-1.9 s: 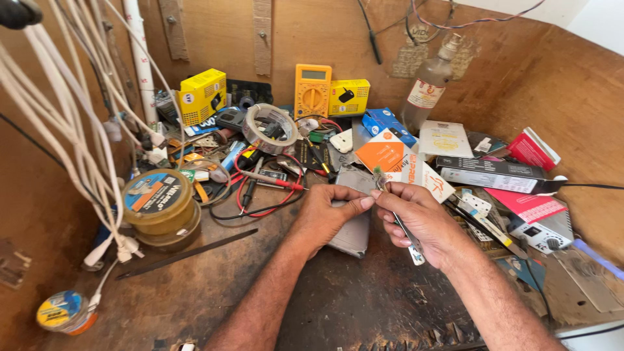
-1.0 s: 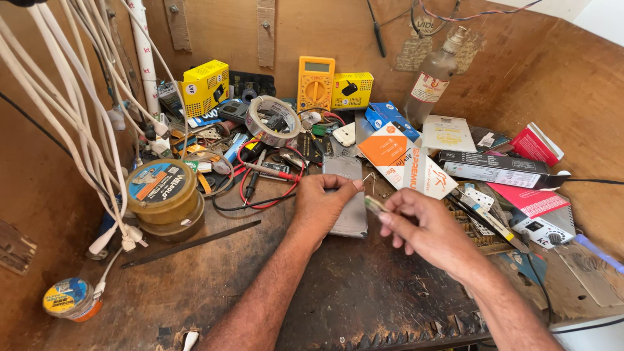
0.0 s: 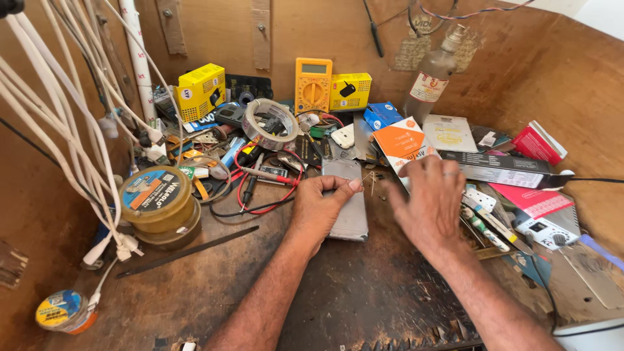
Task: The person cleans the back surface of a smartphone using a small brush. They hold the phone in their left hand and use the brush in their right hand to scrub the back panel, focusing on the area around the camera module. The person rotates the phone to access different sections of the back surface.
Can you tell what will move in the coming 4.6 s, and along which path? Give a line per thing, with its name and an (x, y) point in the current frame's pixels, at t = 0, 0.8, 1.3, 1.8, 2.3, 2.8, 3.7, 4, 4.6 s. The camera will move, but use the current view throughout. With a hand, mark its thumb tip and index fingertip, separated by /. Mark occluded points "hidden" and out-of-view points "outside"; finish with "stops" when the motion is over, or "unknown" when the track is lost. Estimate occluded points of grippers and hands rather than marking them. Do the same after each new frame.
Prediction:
silver smartphone: (346, 203) (346, 203) (345, 181) (344, 183) (327, 184) (327, 187) (327, 196) (317, 202) (308, 203)
thin metal SIM ejector pin: (370, 179) (364, 179) (378, 176) (377, 178) (368, 180) (363, 185) (378, 176) (368, 157) (343, 151)
left hand: (357, 183)/(358, 191) (354, 183)/(352, 185) (332, 172)/(333, 161) (299, 156)/(330, 148) (307, 152)/(319, 158) (312, 156)/(323, 156) (323, 162)/(323, 156) (322, 162)/(328, 148) (322, 162)/(326, 145)
right hand: (385, 188)/(408, 173) (374, 175)/(370, 175) (392, 178)/(389, 174) (390, 179)/(385, 178) (383, 181)/(379, 180) (379, 187)/(374, 184) (390, 180)/(386, 175) (382, 161)/(378, 155) (355, 146)/(358, 142)

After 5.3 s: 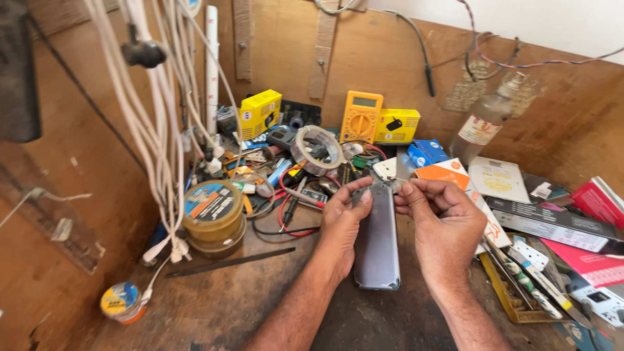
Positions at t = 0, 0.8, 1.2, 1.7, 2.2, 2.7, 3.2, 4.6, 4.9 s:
silver smartphone: (376, 237) (382, 244) (382, 249) (379, 249) (378, 250) (382, 251) stops
thin metal SIM ejector pin: (398, 181) (404, 194) (405, 197) (421, 208) (407, 224) (404, 216) (405, 217) (406, 227) hidden
left hand: (373, 194)/(372, 179) (377, 201)/(376, 192) (378, 204)/(375, 196) (375, 205)/(372, 198) (346, 188)/(369, 197) (372, 199)/(379, 200) (377, 209)/(380, 199) stops
right hand: (410, 186)/(412, 182) (414, 197)/(414, 194) (411, 202)/(412, 198) (436, 208)/(437, 207) (418, 218)/(425, 214) (404, 217)/(401, 224) (407, 220)/(405, 231) (408, 230)/(412, 236) (419, 231)/(417, 235)

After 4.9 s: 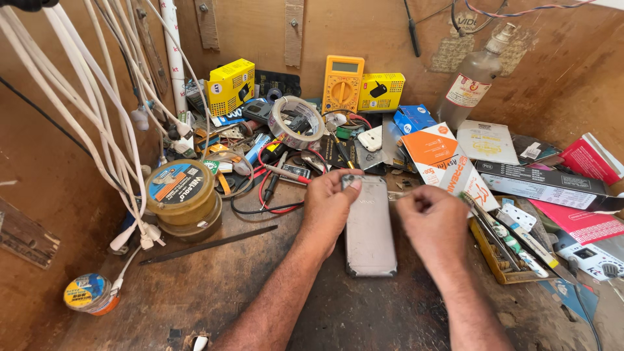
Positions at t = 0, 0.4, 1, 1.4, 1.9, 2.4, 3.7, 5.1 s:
silver smartphone: (369, 225) (367, 224) (365, 214) (359, 203) (358, 197) (352, 198) (349, 198) (348, 191)
white cutter knife with yellow end: (527, 239) (527, 239) (527, 239) (527, 239) (527, 239) (527, 239) (532, 237) (377, 217)
left hand: (360, 183)/(364, 175) (357, 182)/(361, 173) (345, 175)/(347, 164) (332, 166)/(334, 155) (382, 180)/(328, 157) (367, 173)/(335, 156) (360, 166)/(341, 153) (305, 138)/(345, 153)
right hand: (405, 201)/(403, 205) (418, 196)/(416, 203) (411, 189)/(407, 197) (377, 218)/(373, 213) (379, 217)/(377, 204) (380, 218)/(380, 203) (524, 215)/(543, 211) (374, 217)/(377, 210)

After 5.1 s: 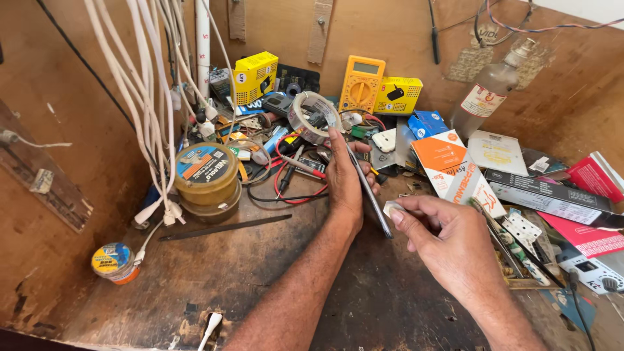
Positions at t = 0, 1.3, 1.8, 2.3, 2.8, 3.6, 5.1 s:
white cutter knife with yellow end: (398, 214) (410, 223) (419, 241) (421, 227) (400, 199) (384, 189) (388, 202)
left hand: (331, 133)/(366, 151) (336, 139)/(356, 144) (341, 138)/(365, 153) (342, 140)/(354, 145) (354, 134)/(366, 149) (338, 131)/(357, 153) (325, 131)/(350, 157)
right hand: (394, 214)/(395, 208) (392, 216)/(396, 202) (399, 216)/(393, 212) (401, 214)/(401, 202) (391, 203)/(388, 197) (374, 190)/(376, 192) (373, 186)/(372, 185)

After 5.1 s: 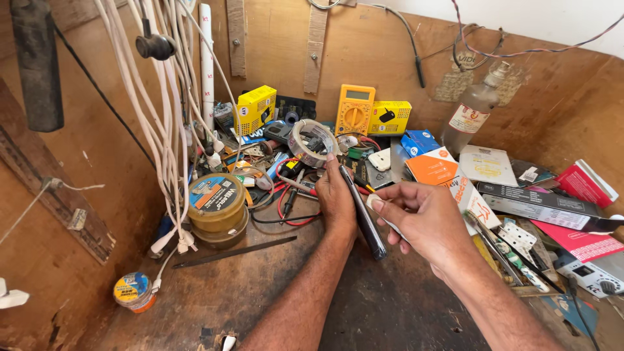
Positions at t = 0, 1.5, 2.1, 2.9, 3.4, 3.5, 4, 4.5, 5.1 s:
silver smartphone: (362, 212) (364, 213) (373, 214) (370, 219) (370, 221) (376, 220) (401, 206) (416, 216) (375, 168)
white cutter knife with yellow end: (388, 219) (393, 221) (393, 217) (420, 265) (406, 253) (423, 250) hidden hidden hidden
left hand: (326, 155)/(351, 177) (331, 158)/(349, 181) (335, 157)/(352, 184) (331, 157)/(350, 186) (329, 158)/(348, 183) (327, 158)/(348, 178) (337, 154)/(354, 169) (428, 218)/(426, 169) (400, 171)/(357, 139)
right hand: (373, 204)/(373, 203) (368, 197)/(370, 200) (381, 207)/(382, 212) (401, 250)/(403, 257) (411, 260)/(411, 247) (419, 250)/(419, 243) (425, 227)/(433, 220) (457, 197)/(441, 171) (429, 148)/(411, 178)

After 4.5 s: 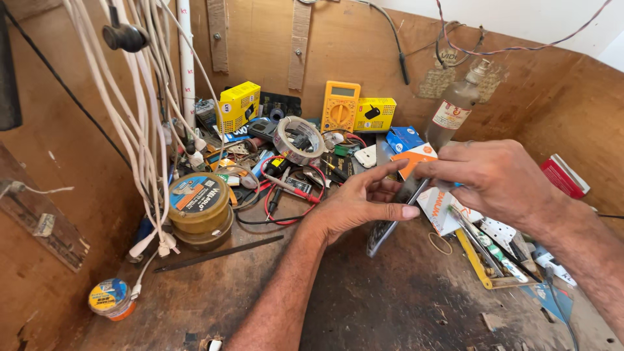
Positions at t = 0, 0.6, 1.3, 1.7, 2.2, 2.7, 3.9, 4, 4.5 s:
silver smartphone: (398, 213) (357, 165) (356, 172) (354, 172) (352, 171) (353, 171) (361, 172) (362, 170) (369, 174)
white cutter knife with yellow end: hidden hidden (394, 157) (387, 167) (391, 155) (377, 154) (394, 156) (402, 153) (398, 162)
left hand: (409, 215)/(408, 165) (381, 168)/(338, 136) (380, 179)/(343, 140) (384, 175)/(339, 139) (376, 165)/(331, 132) (382, 161)/(333, 138) (391, 173)/(342, 140) (389, 174)/(340, 140) (393, 181)/(351, 146)
right hand: (437, 193)/(421, 168) (410, 145)/(394, 175) (392, 163)/(391, 154) (392, 162)/(390, 156) (389, 163)/(385, 150) (377, 156)/(378, 146) (398, 159)/(400, 150) (404, 158)/(405, 148) (400, 164)/(401, 153)

